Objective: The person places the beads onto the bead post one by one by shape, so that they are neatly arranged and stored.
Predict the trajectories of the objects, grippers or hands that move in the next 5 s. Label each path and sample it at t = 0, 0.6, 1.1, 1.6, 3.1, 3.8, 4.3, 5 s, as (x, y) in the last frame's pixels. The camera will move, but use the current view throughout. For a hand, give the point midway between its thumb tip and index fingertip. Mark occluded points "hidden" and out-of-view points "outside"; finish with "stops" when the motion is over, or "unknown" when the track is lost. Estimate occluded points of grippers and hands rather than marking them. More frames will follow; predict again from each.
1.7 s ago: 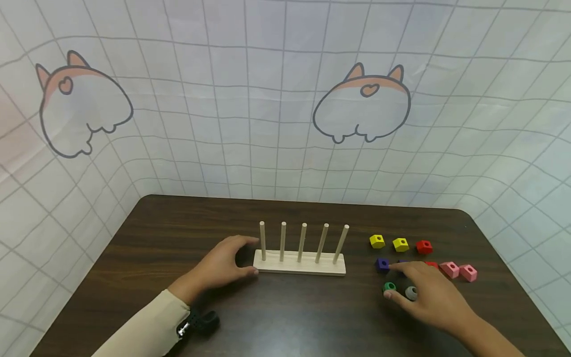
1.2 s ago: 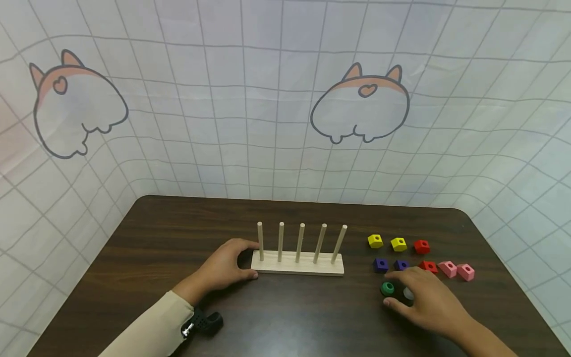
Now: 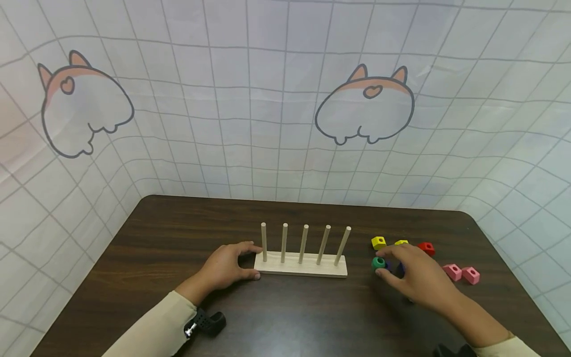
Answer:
green round bead: (378, 263) (370, 237) (360, 223) (341, 218) (291, 215) (270, 216) (262, 221) (264, 227)
right hand: (373, 261) (366, 236) (355, 223) (338, 219) (290, 216) (269, 217) (261, 220) (263, 226)

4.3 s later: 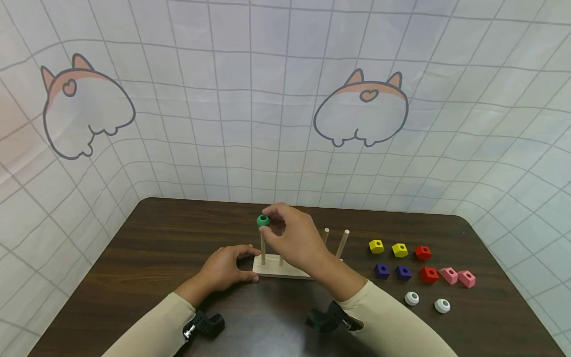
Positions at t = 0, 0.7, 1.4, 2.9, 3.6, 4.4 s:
green round bead: (263, 221) (264, 227) (265, 240) (264, 258) stops
right hand: (262, 220) (264, 226) (267, 236) (268, 250) (288, 262) (360, 271)

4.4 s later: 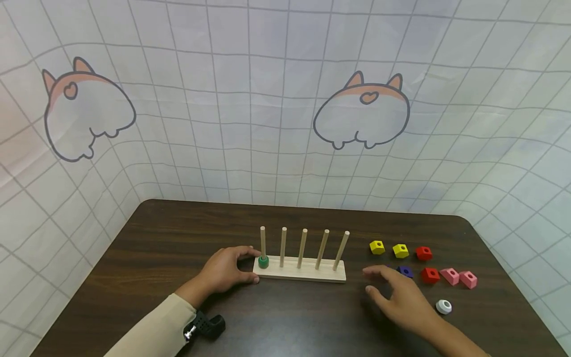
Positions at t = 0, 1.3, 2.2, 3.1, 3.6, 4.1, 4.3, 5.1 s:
white round bead: hidden (413, 299) (379, 278) (364, 241) (351, 227) (339, 229) (333, 228) (312, 226)
right hand: (360, 276) (402, 295) (373, 276) (359, 240) (348, 227) (334, 227) (328, 227) (308, 225)

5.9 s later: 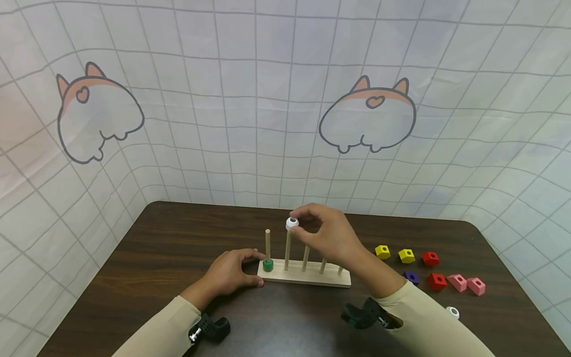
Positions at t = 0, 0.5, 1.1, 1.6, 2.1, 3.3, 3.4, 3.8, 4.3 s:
white round bead: (293, 224) (280, 223) (270, 225) (267, 232) (268, 236) (269, 257) stops
right hand: (289, 223) (278, 222) (268, 223) (266, 228) (267, 233) (271, 245) (271, 246) (271, 247) (282, 258)

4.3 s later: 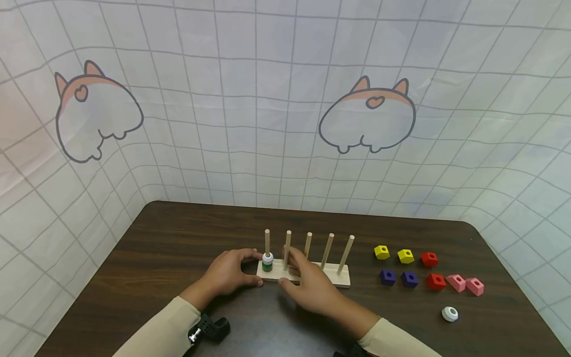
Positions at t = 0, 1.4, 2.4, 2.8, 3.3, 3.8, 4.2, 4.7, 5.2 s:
white round bead: (450, 313) hidden (447, 315) (434, 310) (412, 304) (381, 287) (358, 278) (339, 265) (325, 253)
right hand: (282, 258) (388, 281) (426, 302) (419, 303) (399, 301) (371, 284) (353, 277) (334, 266) (322, 253)

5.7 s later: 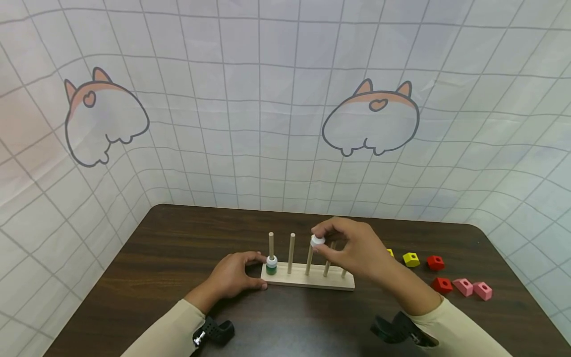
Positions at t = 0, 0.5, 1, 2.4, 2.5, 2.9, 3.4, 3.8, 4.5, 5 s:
white round bead: (318, 241) (303, 234) (288, 229) (270, 236) (270, 238) (271, 242) (271, 250) stops
right hand: (313, 242) (297, 235) (283, 229) (266, 232) (266, 233) (268, 235) (275, 235) (273, 241) (289, 260) (323, 275)

